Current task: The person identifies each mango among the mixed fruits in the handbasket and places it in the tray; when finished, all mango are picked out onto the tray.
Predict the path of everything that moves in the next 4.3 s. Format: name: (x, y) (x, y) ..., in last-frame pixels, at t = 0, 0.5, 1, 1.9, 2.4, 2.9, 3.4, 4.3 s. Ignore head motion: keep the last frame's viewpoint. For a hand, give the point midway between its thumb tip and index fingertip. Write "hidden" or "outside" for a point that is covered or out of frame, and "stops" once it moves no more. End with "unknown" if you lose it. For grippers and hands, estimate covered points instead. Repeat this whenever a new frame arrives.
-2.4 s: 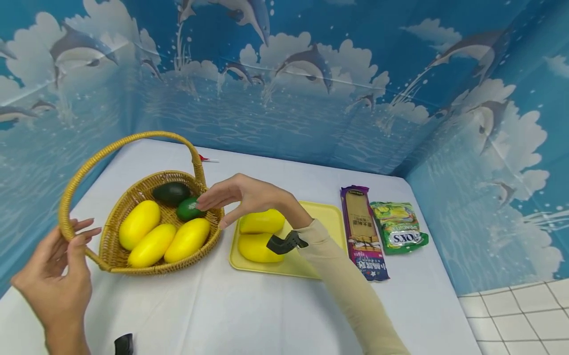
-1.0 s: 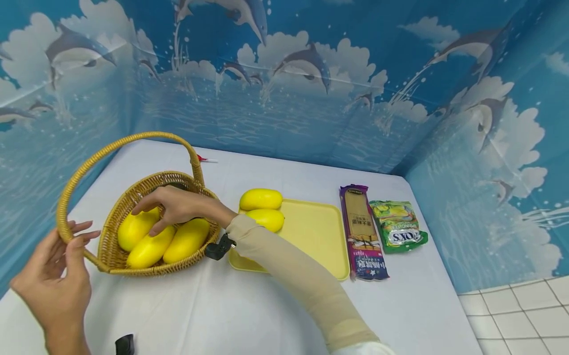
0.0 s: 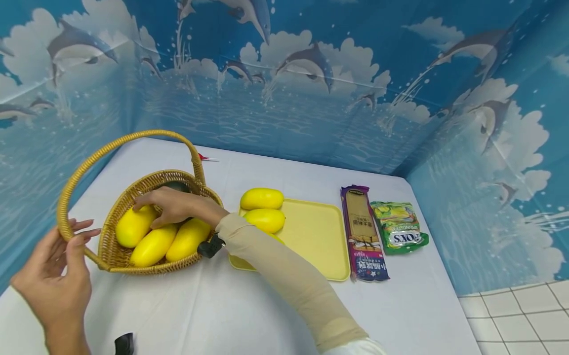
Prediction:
yellow mango: (135, 225) (133, 232) (134, 232) (138, 231) (139, 228) (142, 224) (151, 220) (203, 226)
right hand: (151, 219) (151, 218) (149, 219) (153, 221) (155, 220) (157, 216) (166, 212) (220, 221)

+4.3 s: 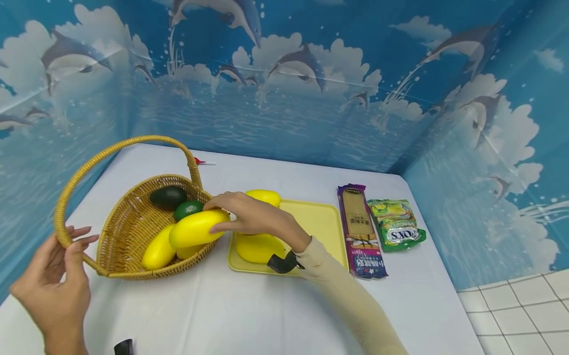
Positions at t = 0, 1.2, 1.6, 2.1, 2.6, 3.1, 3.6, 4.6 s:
yellow mango: (198, 228) (288, 211) (303, 208) stops
right hand: (215, 222) (305, 204) (318, 202) (322, 204) (323, 202) stops

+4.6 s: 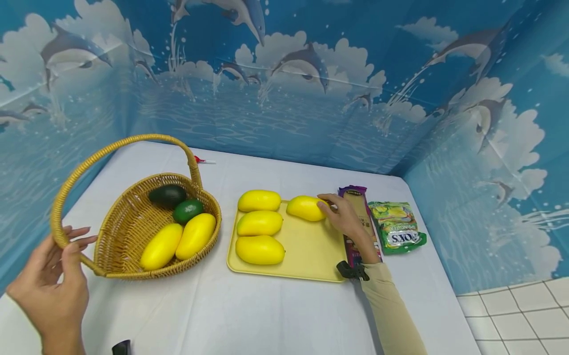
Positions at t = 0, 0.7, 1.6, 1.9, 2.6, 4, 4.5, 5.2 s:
right hand: (327, 201) (334, 187) (269, 185) (237, 196) (179, 219) (160, 238) stops

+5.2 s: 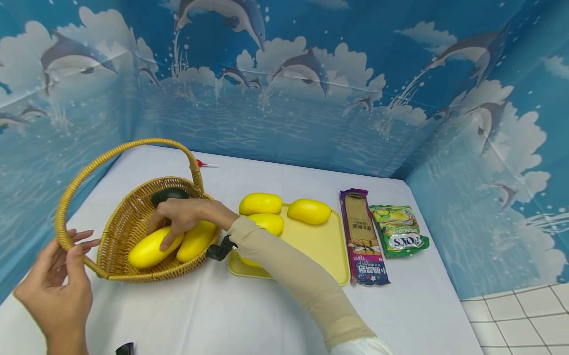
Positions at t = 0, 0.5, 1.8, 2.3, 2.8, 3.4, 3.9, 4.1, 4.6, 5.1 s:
yellow mango: (155, 248) (155, 244) (221, 226) (254, 223) (286, 223) (304, 229) (308, 230) (307, 230) (308, 230) (310, 241)
right hand: (162, 243) (161, 239) (229, 226) (262, 224) (294, 222) (312, 229) (317, 231) (316, 231) (317, 230) (308, 224)

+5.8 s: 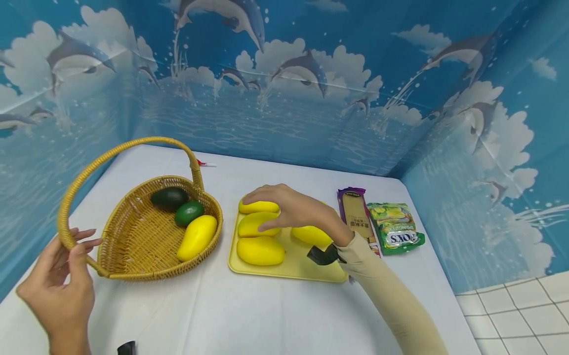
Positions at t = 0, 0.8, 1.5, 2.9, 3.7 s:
yellow mango: (197, 238) (197, 238) (194, 239) (238, 211) (309, 248)
right hand: (259, 219) (196, 228) (195, 243) (241, 210) (313, 249)

